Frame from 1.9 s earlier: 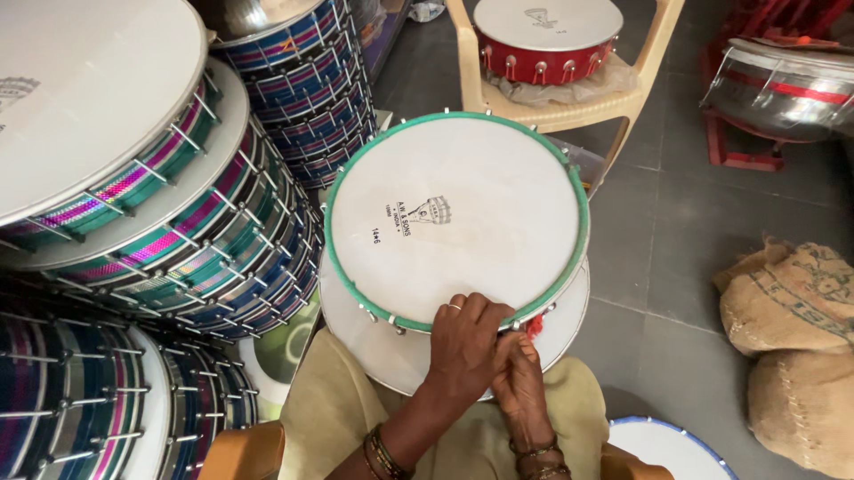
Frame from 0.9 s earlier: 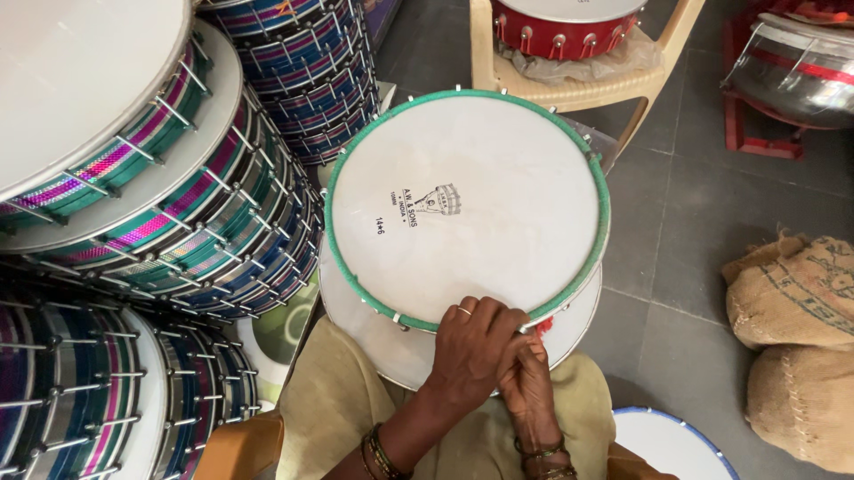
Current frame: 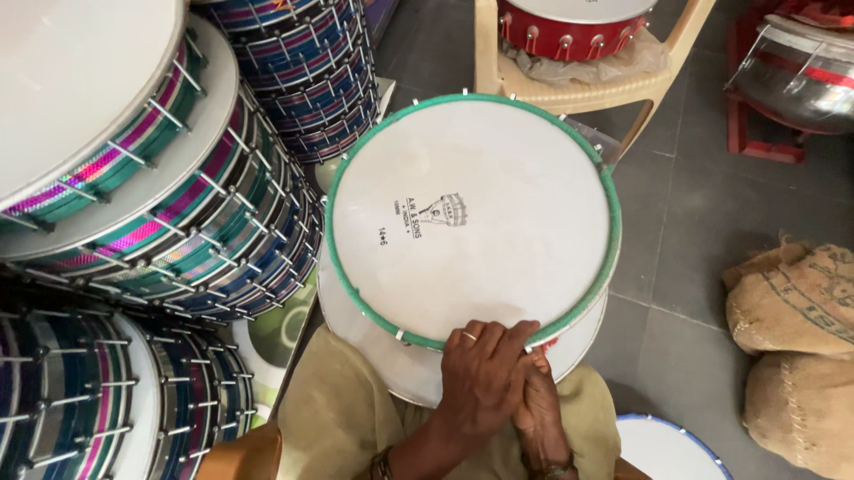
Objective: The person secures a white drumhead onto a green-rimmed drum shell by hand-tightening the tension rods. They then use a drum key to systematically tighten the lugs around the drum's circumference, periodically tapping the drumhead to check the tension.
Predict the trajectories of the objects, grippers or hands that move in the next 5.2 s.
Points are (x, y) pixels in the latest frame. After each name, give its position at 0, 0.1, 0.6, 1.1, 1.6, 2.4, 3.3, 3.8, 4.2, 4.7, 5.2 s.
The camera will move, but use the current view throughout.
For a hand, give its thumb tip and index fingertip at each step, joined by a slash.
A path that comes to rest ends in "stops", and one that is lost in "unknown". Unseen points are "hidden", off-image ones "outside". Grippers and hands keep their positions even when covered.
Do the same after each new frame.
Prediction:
green-rimmed drum with white drumhead: (472, 221) (472, 221) (472, 220) (463, 224) (462, 237) (468, 224) (463, 226) (463, 221) (478, 215) (476, 214) (470, 214)
left hand: (524, 356)/(529, 320) (525, 352)/(528, 318) (525, 360)/(537, 317) (521, 357)/(522, 314) (490, 375)/(485, 355) (492, 370)/(481, 354) (498, 363)/(486, 334) (503, 356)/(488, 336) (508, 347)/(500, 334) (507, 347)/(500, 332) (485, 343)/(474, 331)
right hand: (520, 359)/(525, 350) (517, 359)/(523, 350) (520, 360)/(523, 345) (527, 346)/(531, 344) (532, 316)/(536, 310) (499, 373)/(499, 346) (503, 369)/(505, 339) (559, 349)/(565, 338) (514, 343)/(503, 330) (513, 336)/(509, 343) (518, 356)/(510, 367)

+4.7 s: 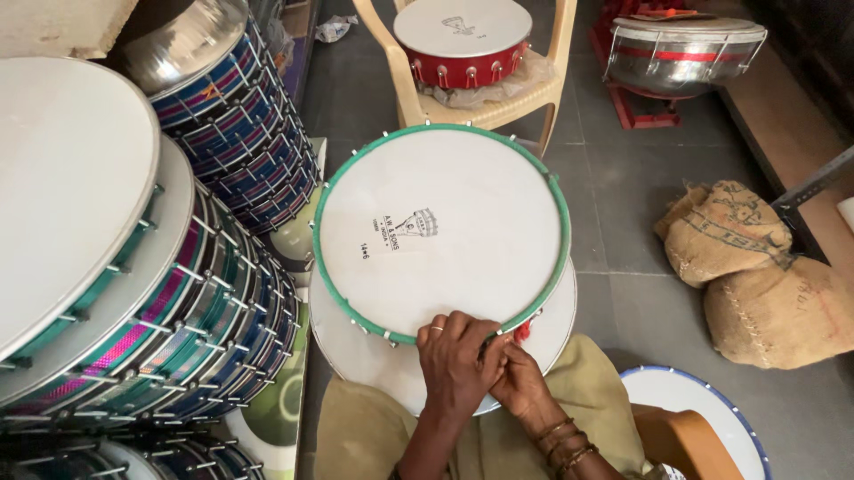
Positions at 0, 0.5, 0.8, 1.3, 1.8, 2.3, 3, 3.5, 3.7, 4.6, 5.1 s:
left hand: (504, 340)/(494, 327) (484, 341)/(472, 333) (470, 355)/(452, 336) (511, 372)/(504, 360) (534, 355)/(531, 337) (535, 334)/(514, 320) (530, 339)/(518, 328) (526, 335)/(525, 339) (530, 339)/(527, 337) (518, 347)/(507, 333) (529, 338)/(511, 331)
right hand: (504, 336)/(502, 344) (514, 351)/(510, 364) (530, 346)/(525, 347) (508, 343)/(507, 345) (522, 338)/(523, 325) (521, 338)/(523, 328) (531, 339)/(526, 312) (535, 326)/(527, 307) (532, 337)/(525, 311) (525, 336)/(526, 311) (541, 343)/(526, 310)

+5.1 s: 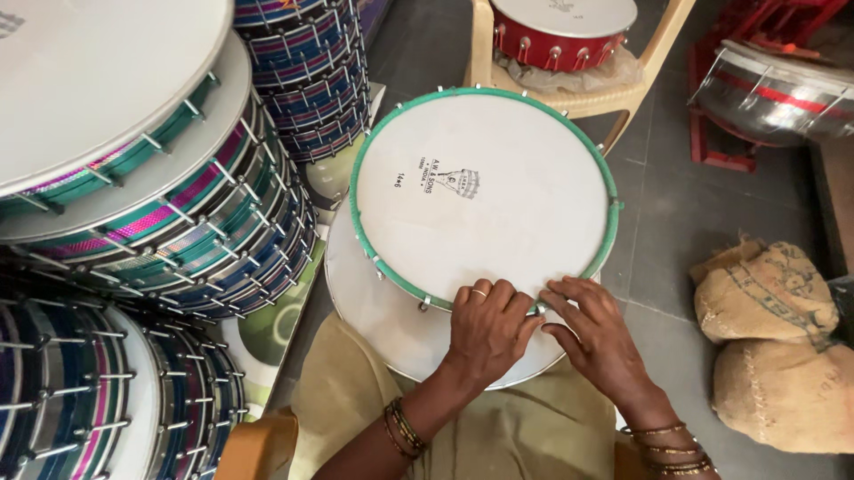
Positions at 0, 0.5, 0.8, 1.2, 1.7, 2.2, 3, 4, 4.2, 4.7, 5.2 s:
left hand: (539, 321)/(524, 309) (542, 320)/(523, 313) (541, 319)/(524, 311) (541, 313)/(527, 303) (542, 315)/(526, 306) (544, 315)/(530, 305) (540, 317)/(528, 303) (523, 287)/(514, 264) (392, 178)/(389, 171) (353, 225)/(371, 213) (399, 296)/(411, 280)
right hand: (549, 330)/(544, 293) (543, 319)/(540, 295) (542, 317)/(539, 296) (583, 299)/(583, 298) (527, 322)/(520, 310) (536, 322)/(529, 317) (538, 323)/(527, 321) (534, 324)/(516, 338) (515, 336)/(496, 347) (478, 348)/(471, 357) (476, 351)/(470, 362)

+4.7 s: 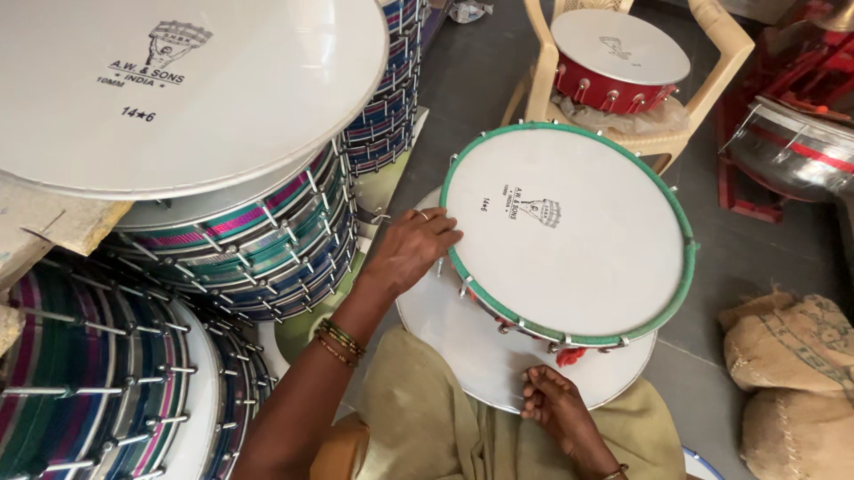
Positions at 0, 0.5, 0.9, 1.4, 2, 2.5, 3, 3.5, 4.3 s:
green-rimmed drum with white drumhead: (567, 235) (561, 240) stops
left hand: (439, 244)/(456, 234) (481, 316)/(493, 301) (543, 327)/(538, 321) (508, 333)/(515, 312) (526, 363)/(540, 353) (522, 359)/(514, 357) (507, 406)/(514, 358) (506, 390)/(516, 331) (515, 389)/(528, 357)
right hand: (534, 371)/(526, 380) (531, 374)/(524, 384) (534, 374)/(526, 383) (513, 376)/(520, 356) (524, 367)/(519, 367) (527, 371)/(518, 366) (529, 368)/(521, 366) (530, 368)/(524, 366) (536, 364)/(526, 362)

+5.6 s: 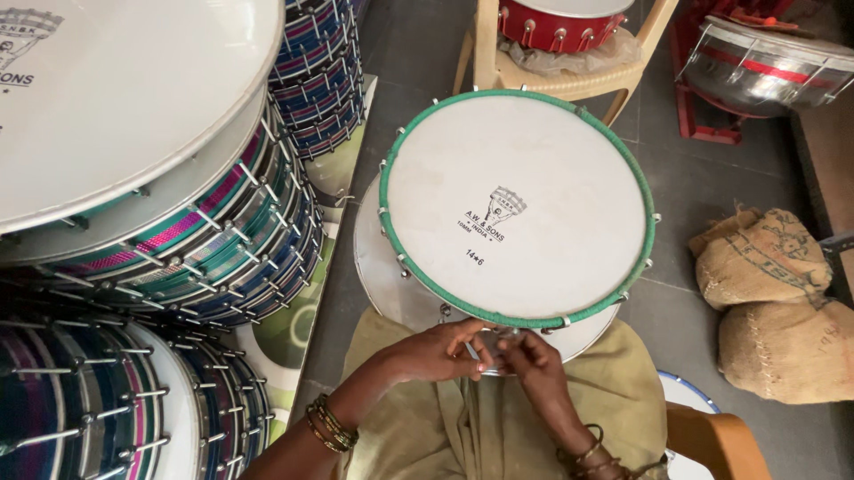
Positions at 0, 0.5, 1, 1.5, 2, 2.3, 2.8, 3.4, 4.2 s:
green-rimmed drum with white drumhead: (516, 209) (510, 206) (512, 207) (510, 205) (511, 205) (516, 205) (515, 205) (499, 207) (492, 204)
left hand: (480, 367)/(503, 322) (475, 361)/(506, 323) (466, 331)/(479, 321) (472, 324)/(490, 318) (478, 323)/(489, 316) (489, 328)/(506, 327) (497, 333)/(497, 324) (495, 334)/(491, 322) (488, 333)/(485, 322)
right hand: (504, 345)/(500, 342) (502, 342)/(499, 343) (504, 342)/(506, 333) (504, 338)/(508, 324) (510, 336)/(515, 325) (522, 340)/(529, 329) (527, 338)/(514, 336) (490, 327)/(479, 339) (492, 327)/(474, 336)

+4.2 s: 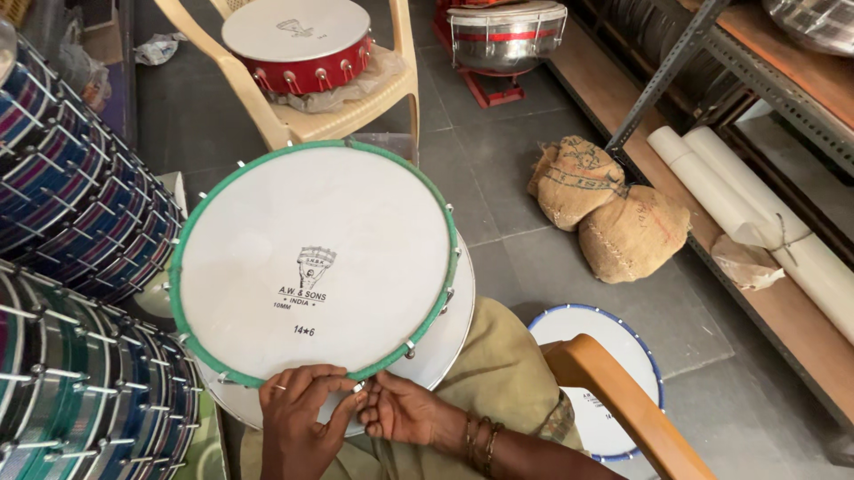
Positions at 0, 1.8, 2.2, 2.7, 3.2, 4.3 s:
left hand: (355, 395)/(347, 386) (336, 393)/(323, 388) (355, 394)/(344, 389) (357, 392)/(340, 387) (360, 387)/(337, 386) (353, 396)/(345, 381)

